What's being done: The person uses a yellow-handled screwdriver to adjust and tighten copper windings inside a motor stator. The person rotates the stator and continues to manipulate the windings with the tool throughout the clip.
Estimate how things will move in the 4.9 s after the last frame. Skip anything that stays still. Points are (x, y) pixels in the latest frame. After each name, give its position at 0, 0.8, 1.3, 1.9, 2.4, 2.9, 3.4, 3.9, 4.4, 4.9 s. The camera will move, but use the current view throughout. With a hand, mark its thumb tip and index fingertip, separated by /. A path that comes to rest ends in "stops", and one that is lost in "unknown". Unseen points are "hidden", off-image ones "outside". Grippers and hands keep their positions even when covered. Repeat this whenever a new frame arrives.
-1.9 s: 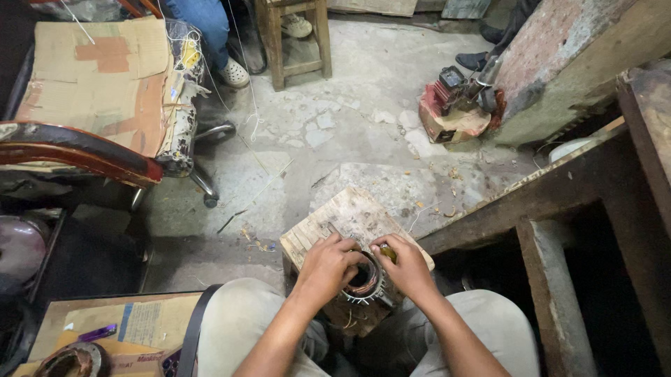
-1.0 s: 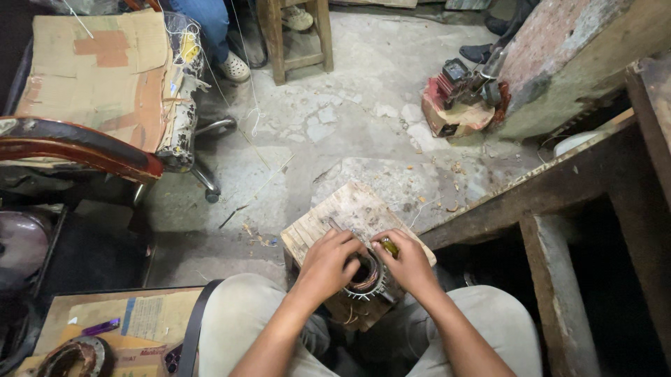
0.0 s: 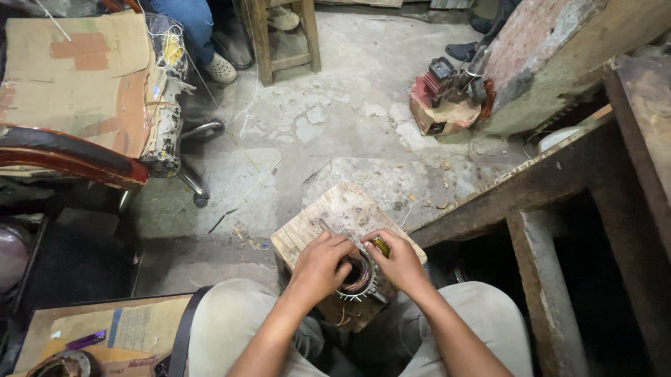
green finned motor stator with copper windings: (355, 278) (355, 270) (358, 273) (356, 273) (357, 273) (352, 266) (342, 248) (334, 241) stops
yellow-handled screwdriver: (380, 246) (397, 233) (381, 246) (377, 249) (377, 246) (386, 242) (391, 236) (380, 240) (371, 245) (371, 244)
left hand: (347, 269)/(351, 257) (372, 287)/(356, 229) (380, 310)/(363, 235) (367, 309)/(366, 236) (363, 302)/(368, 238) (363, 289)/(350, 223) (349, 257)/(310, 212) (330, 230)/(299, 217) (328, 228)/(295, 223) (332, 232)/(297, 223)
right hand: (366, 246)/(365, 241) (382, 229)/(384, 209) (371, 247)/(371, 238) (369, 250)/(368, 239) (371, 249)/(369, 239) (373, 241)/(370, 236) (379, 232)/(374, 232) (368, 234)/(362, 233) (358, 244)/(355, 242) (360, 244)/(353, 239)

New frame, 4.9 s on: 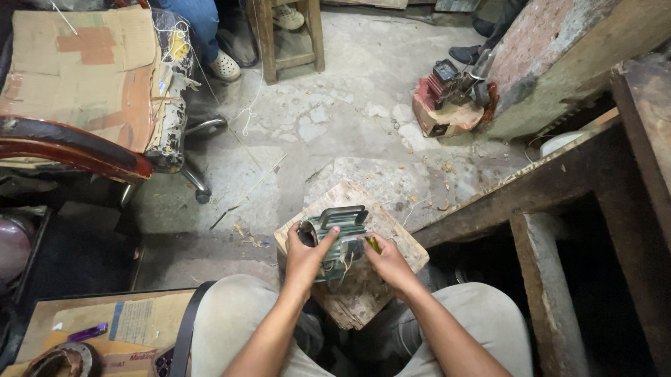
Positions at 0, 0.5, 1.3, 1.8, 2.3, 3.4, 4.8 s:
green finned motor stator with copper windings: (334, 242) (334, 239) (339, 237) (347, 234) (364, 236) (347, 256) (347, 253)
yellow-handled screwdriver: (373, 244) (370, 245) (372, 245) (386, 244) (396, 256) (400, 236) (389, 238)
left hand: (335, 230)/(300, 220) (335, 232)/(300, 223) (338, 229)/(302, 220) (340, 225)/(314, 213) (318, 222)/(310, 201) (326, 221)/(334, 220) (331, 241)/(337, 233)
right hand: (362, 243)/(355, 238) (359, 246)/(354, 248) (357, 253)/(351, 242) (366, 243)/(365, 242) (371, 257)/(377, 227) (383, 230)/(374, 227) (406, 214)/(387, 230)

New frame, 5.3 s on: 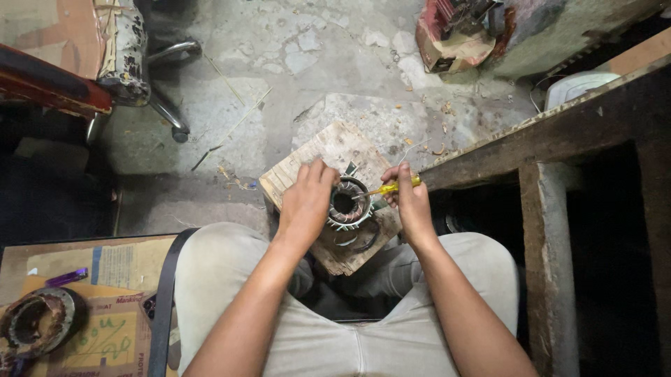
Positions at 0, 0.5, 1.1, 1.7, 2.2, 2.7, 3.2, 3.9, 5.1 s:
yellow-handled screwdriver: (386, 188) (367, 195) (363, 197) (368, 201) (367, 201) (363, 202) (364, 203) (365, 202) (367, 196)
left hand: (327, 185)/(334, 176) (321, 203)/(325, 197) (325, 208)/(320, 192) (331, 211)/(327, 199) (325, 211)/(333, 205) (326, 210)/(331, 205) (338, 217)/(333, 209) (340, 210)/(331, 202) (333, 181)/(326, 176)
right hand: (406, 165)/(385, 182) (374, 180)/(375, 187) (373, 183)/(373, 186) (373, 181)/(370, 196) (374, 182)/(370, 199) (369, 183)/(367, 200) (370, 183)/(367, 199) (369, 183)/(366, 198) (375, 176)/(374, 186)

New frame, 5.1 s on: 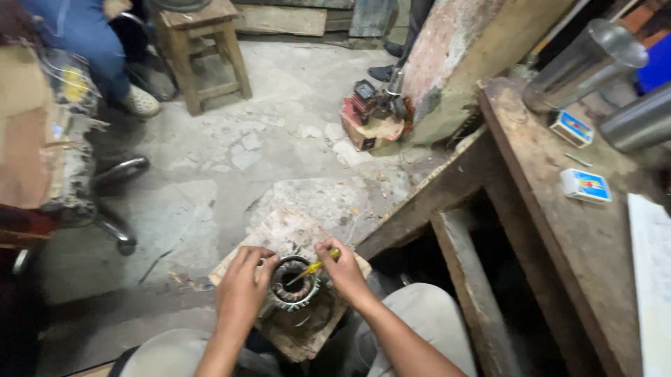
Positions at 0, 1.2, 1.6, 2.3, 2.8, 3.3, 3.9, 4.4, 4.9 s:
yellow-handled screwdriver: (313, 267) (366, 240) (330, 256) (327, 261) (328, 260) (329, 263) (325, 264) (327, 267) (329, 251)
left hand: (275, 260)/(269, 256) (270, 265)/(261, 269) (271, 270)/(259, 283) (284, 335)/(256, 292) (269, 330)/(268, 305) (259, 312)/(259, 292) (255, 308)/(260, 291) (247, 306)/(260, 286) (243, 302)/(260, 279)
right hand: (317, 247)/(320, 256) (354, 230)/(355, 233) (316, 256)/(315, 254) (312, 259)/(316, 253) (311, 255)/(313, 256) (313, 258)/(318, 258) (312, 259)/(313, 254) (317, 260)/(322, 263) (326, 255)/(320, 246)

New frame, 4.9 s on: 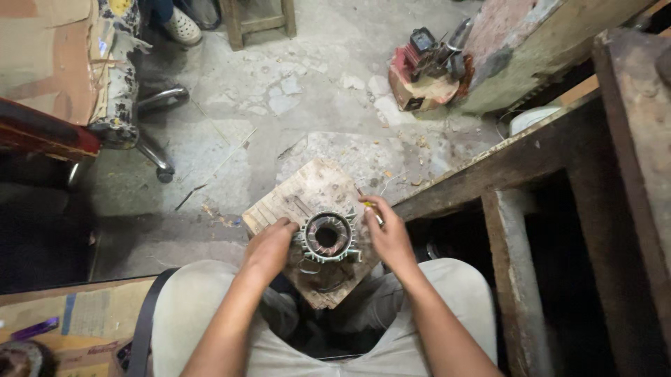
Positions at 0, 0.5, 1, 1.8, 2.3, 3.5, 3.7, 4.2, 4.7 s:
yellow-handled screwdriver: (370, 207) (375, 201) (375, 197) (370, 197) (359, 207) (352, 226) (356, 222) (355, 220) (347, 226)
left hand: (278, 244)/(296, 224) (283, 245)/(290, 226) (281, 241)/(290, 226) (290, 239)/(292, 222) (292, 242)/(288, 225) (294, 234)/(292, 222) (289, 233)/(290, 221) (283, 231)/(293, 214) (315, 234)/(313, 221)
right hand: (367, 211)/(361, 202) (365, 208)/(362, 201) (367, 203)/(362, 198) (374, 213)/(364, 191) (364, 216)/(361, 199) (343, 229)/(341, 221) stops

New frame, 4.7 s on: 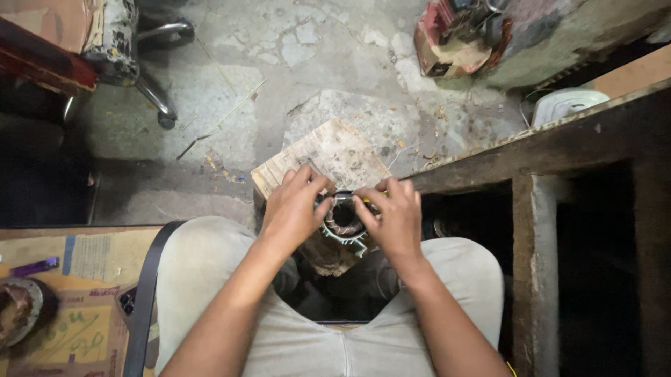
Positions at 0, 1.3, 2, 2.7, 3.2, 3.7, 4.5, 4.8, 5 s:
yellow-handled screwdriver: (364, 199) (361, 202) (363, 205) (361, 202) (360, 199) (362, 209) (360, 212) (363, 212) (356, 208)
right hand: (356, 201)/(358, 194) (345, 204)/(353, 200) (355, 209)/(372, 193) (355, 208)/(364, 194) (352, 205)/(361, 192) (352, 214)/(358, 201) (352, 215)/(365, 209) (351, 213)/(367, 208) (354, 196)/(367, 196)

